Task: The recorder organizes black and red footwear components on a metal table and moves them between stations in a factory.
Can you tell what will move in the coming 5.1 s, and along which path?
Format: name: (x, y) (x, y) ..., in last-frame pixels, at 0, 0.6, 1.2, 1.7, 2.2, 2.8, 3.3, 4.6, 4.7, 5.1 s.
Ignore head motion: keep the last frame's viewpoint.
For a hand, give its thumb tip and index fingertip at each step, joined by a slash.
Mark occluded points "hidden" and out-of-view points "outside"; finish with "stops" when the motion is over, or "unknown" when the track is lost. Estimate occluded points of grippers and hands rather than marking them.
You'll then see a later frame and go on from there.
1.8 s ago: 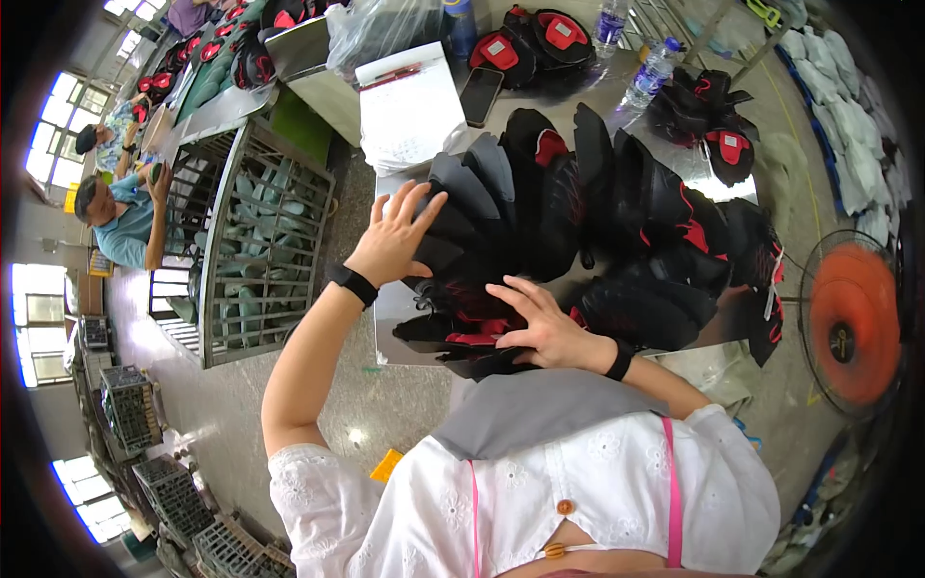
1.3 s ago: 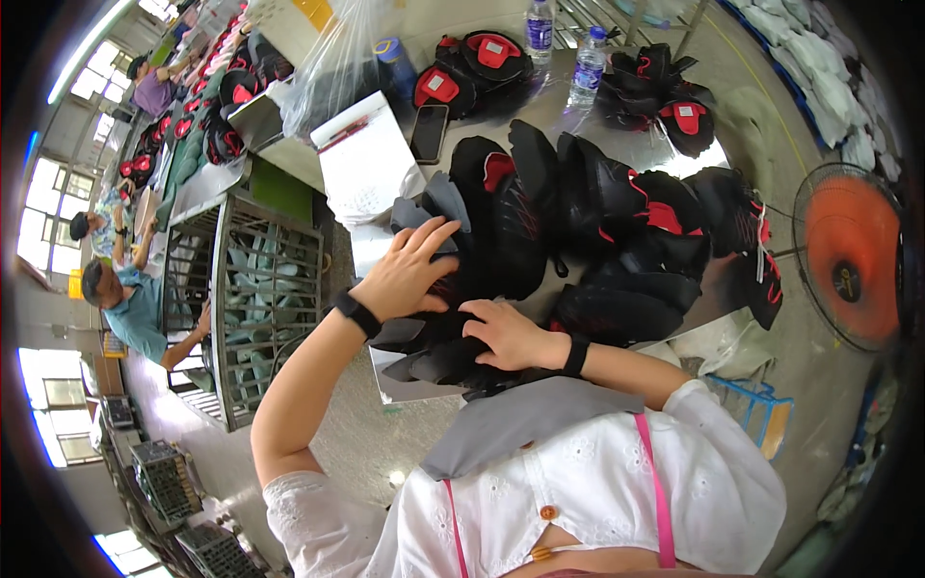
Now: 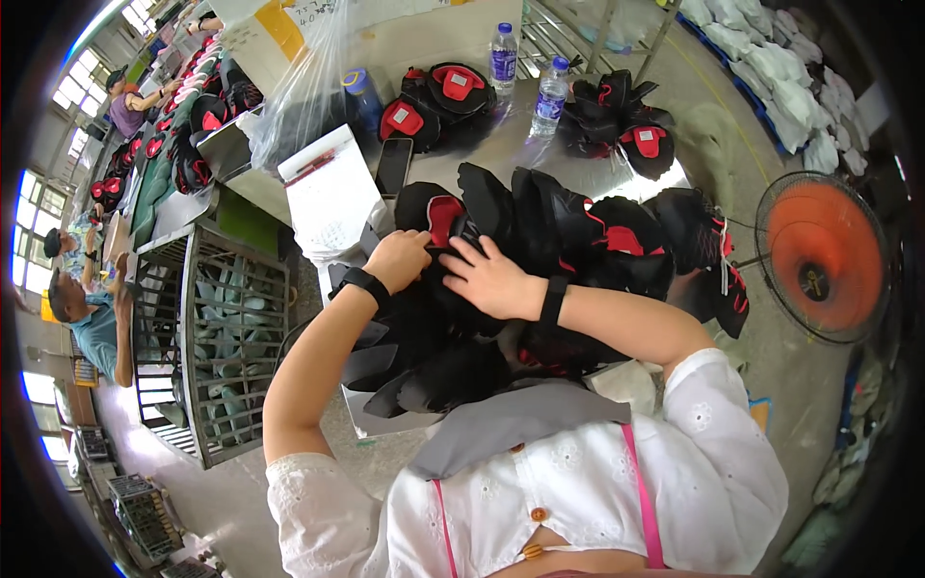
strung bundle of black and red shoe uppers: (499, 282) (506, 282) (525, 269) (555, 270) (562, 270) (538, 274) (535, 277) (501, 260) stops
left hand: (417, 278)/(418, 271) (480, 253)/(450, 236) (471, 208)/(430, 193) (532, 214)/(565, 198) (505, 205)/(533, 177) (555, 384)/(587, 358) (496, 370)/(524, 341) (449, 290)/(453, 271) (436, 288)/(442, 278) (448, 315)/(444, 313)
right hand: (471, 293)/(450, 276) (552, 258)/(538, 243) (624, 256)/(616, 229) (599, 263)/(578, 233) (647, 296)/(638, 252) (634, 336)/(641, 288) (639, 297)/(643, 282) (584, 215)/(593, 204) (607, 210)/(615, 204) (615, 229)/(613, 225)

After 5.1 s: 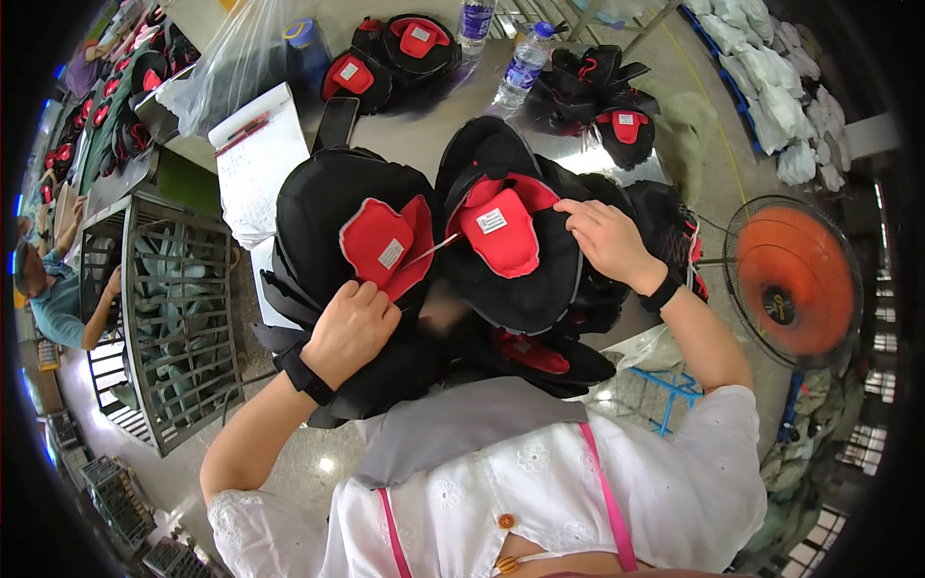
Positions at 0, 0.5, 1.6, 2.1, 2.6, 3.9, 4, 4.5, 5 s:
strung bundle of black and red shoe uppers: (448, 260) (472, 267) (484, 264) (486, 266) (495, 253) (514, 287) (518, 285) (486, 290) (473, 306)
left hand: (384, 322)/(379, 320) (436, 260)/(449, 212) (439, 238)/(443, 221) (400, 231)/(418, 209) (513, 306)/(545, 278) (576, 258)/(562, 241) (567, 216)/(550, 214) (536, 208)/(533, 208) (528, 288)/(536, 260)
right hand: (580, 234)/(578, 230) (512, 246)/(491, 199) (548, 272)/(551, 253) (566, 265)/(572, 209) (551, 336)/(537, 282) (514, 408)/(522, 380) (515, 406)/(524, 375) (541, 427)/(537, 422) (600, 350)/(600, 348)

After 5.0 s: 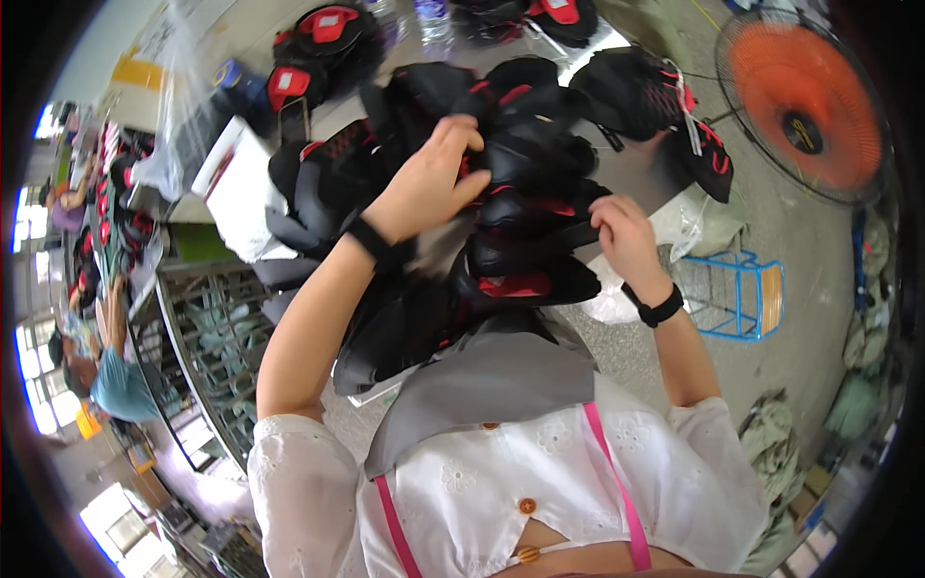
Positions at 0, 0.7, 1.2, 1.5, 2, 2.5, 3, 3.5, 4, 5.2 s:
strung bundle of black and red shoe uppers: (441, 217) (388, 254) (366, 270) (332, 281) (348, 263) (376, 248) (349, 247) (369, 245) (340, 266) (434, 232)
left hand: (483, 176)/(479, 146) (380, 391)/(338, 374) (316, 371)/(297, 355) (379, 432)/(400, 428) (358, 374)/(353, 330) (302, 278)/(288, 258) (407, 363)/(408, 332) (437, 376)/(445, 342) (319, 352)/(297, 319) (391, 353)/(396, 317)
right hand: (606, 223)/(603, 220) (490, 325)/(477, 329) (468, 361)/(440, 346) (419, 355)/(394, 317) (424, 306)/(431, 279) (434, 293)/(460, 283) (351, 243)/(349, 228) (317, 216)/(315, 152) (405, 305)/(411, 299) (388, 274)/(372, 270)

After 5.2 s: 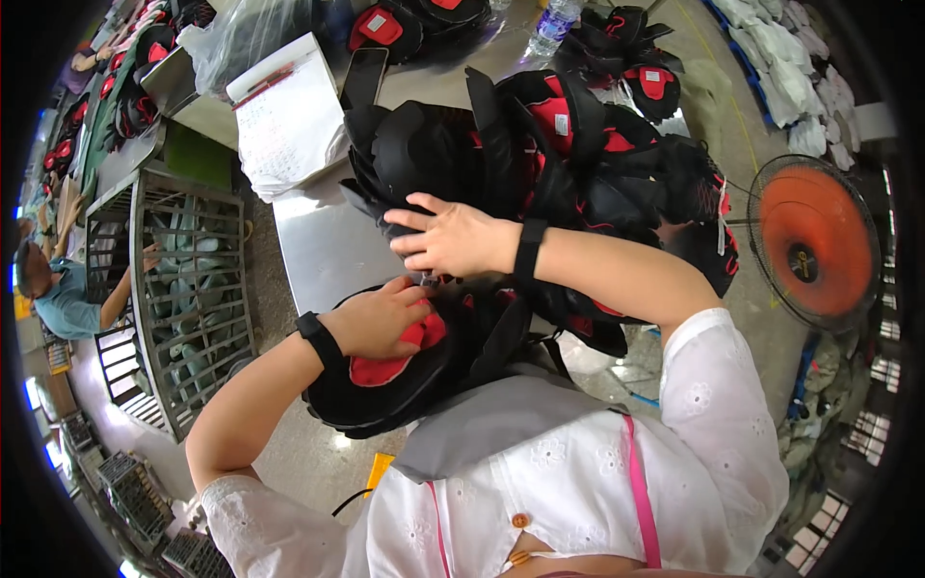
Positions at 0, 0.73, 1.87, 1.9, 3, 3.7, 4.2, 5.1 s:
strung bundle of black and red shoe uppers: (499, 246) (478, 262) (483, 241) (483, 239) (501, 214) (479, 237) (465, 248) (472, 250)
small black thread snips: hidden hidden hidden hidden hidden hidden (683, 189) (509, 173)
left hand: (413, 354)/(426, 317) (408, 303)/(405, 302) (438, 288)/(442, 277) (441, 288)/(445, 277) (398, 277)/(402, 279) (394, 274)/(388, 285) (384, 214)/(401, 237) (353, 250)/(341, 209)
right hand: (434, 270)/(419, 261) (437, 257)/(429, 257) (451, 280)/(456, 280) (453, 279)/(458, 279) (579, 172)/(578, 171) (659, 228)/(661, 219) (679, 204)/(670, 184) (524, 187)/(512, 178)

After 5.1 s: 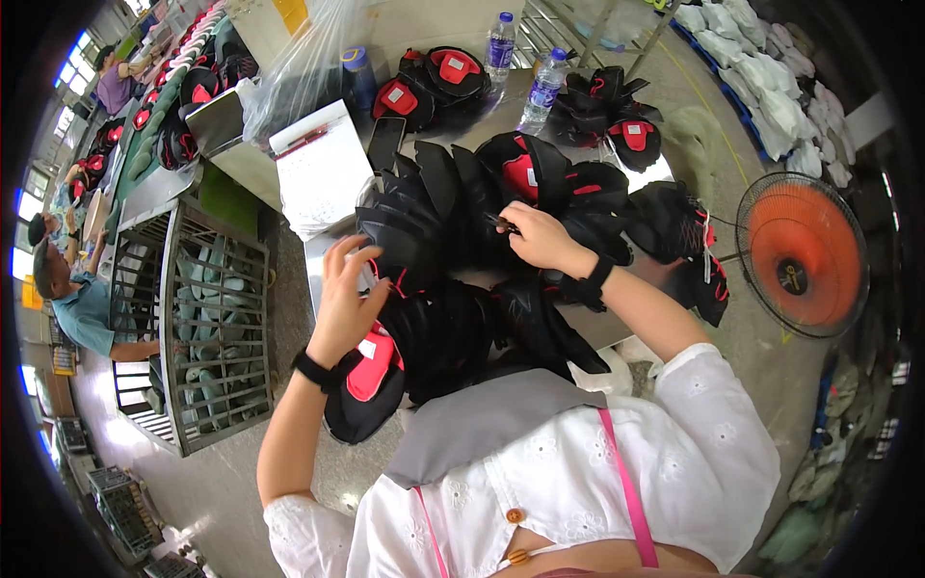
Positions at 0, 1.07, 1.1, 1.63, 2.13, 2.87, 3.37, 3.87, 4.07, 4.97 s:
strung bundle of black and red shoe uppers: (470, 282) (474, 266) (479, 257) (470, 222) (461, 252) (460, 256) (469, 249) (443, 267) (448, 267) (421, 353)
small black thread snips: (502, 223) hidden hidden (552, 192) (485, 250) (504, 258) (631, 130) (639, 168) (642, 187) hidden
left hand: (372, 279)/(365, 245) (452, 230)/(445, 225) (454, 235)/(445, 231) (453, 186)/(463, 188) (441, 217)/(410, 218) (468, 254)/(485, 248) (444, 224)/(443, 252) (463, 236)/(465, 249) (486, 228)/(483, 235) (317, 436)/(338, 431)
right hand: (515, 233)/(505, 226) (516, 191)/(501, 181) (515, 195)/(500, 185) (549, 203)/(533, 194) (477, 229)/(455, 259) (496, 231)/(482, 263) (641, 119)/(615, 120) (597, 147)/(586, 125) (526, 218)/(510, 203) (553, 153)/(568, 175)

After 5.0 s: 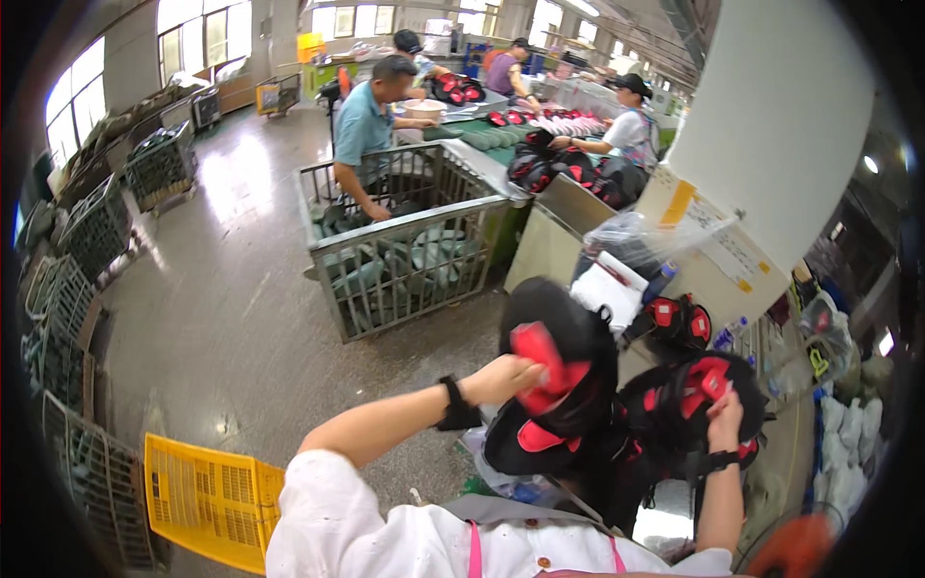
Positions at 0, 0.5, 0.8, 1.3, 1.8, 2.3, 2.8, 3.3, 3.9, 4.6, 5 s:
strung bundle of black and red shoe uppers: (607, 412) (315, 350) (247, 350) (198, 311) (196, 216) (217, 171) (241, 138) (265, 115) (318, 100) (375, 82) (419, 47)
left hand: (540, 372)/(531, 389) (214, 439)/(231, 438) (198, 438)/(210, 447) (180, 341)/(177, 350) (145, 261)/(149, 266) (164, 205)/(168, 208) (208, 146)/(208, 150) (230, 120)/(231, 123) (297, 97)/(296, 100) (356, 75)/(356, 76) (414, 44)/(413, 47)
right hand: (726, 391)/(724, 405) (501, 237)/(513, 266) (281, 263)/(287, 272) (215, 277)/(218, 282) (225, 188)/(225, 194) (255, 150)/(254, 150) (265, 138)/(263, 137) (285, 112)/(283, 113) (326, 101)/(324, 103) (380, 75)/(380, 77) (427, 43)/(427, 45)

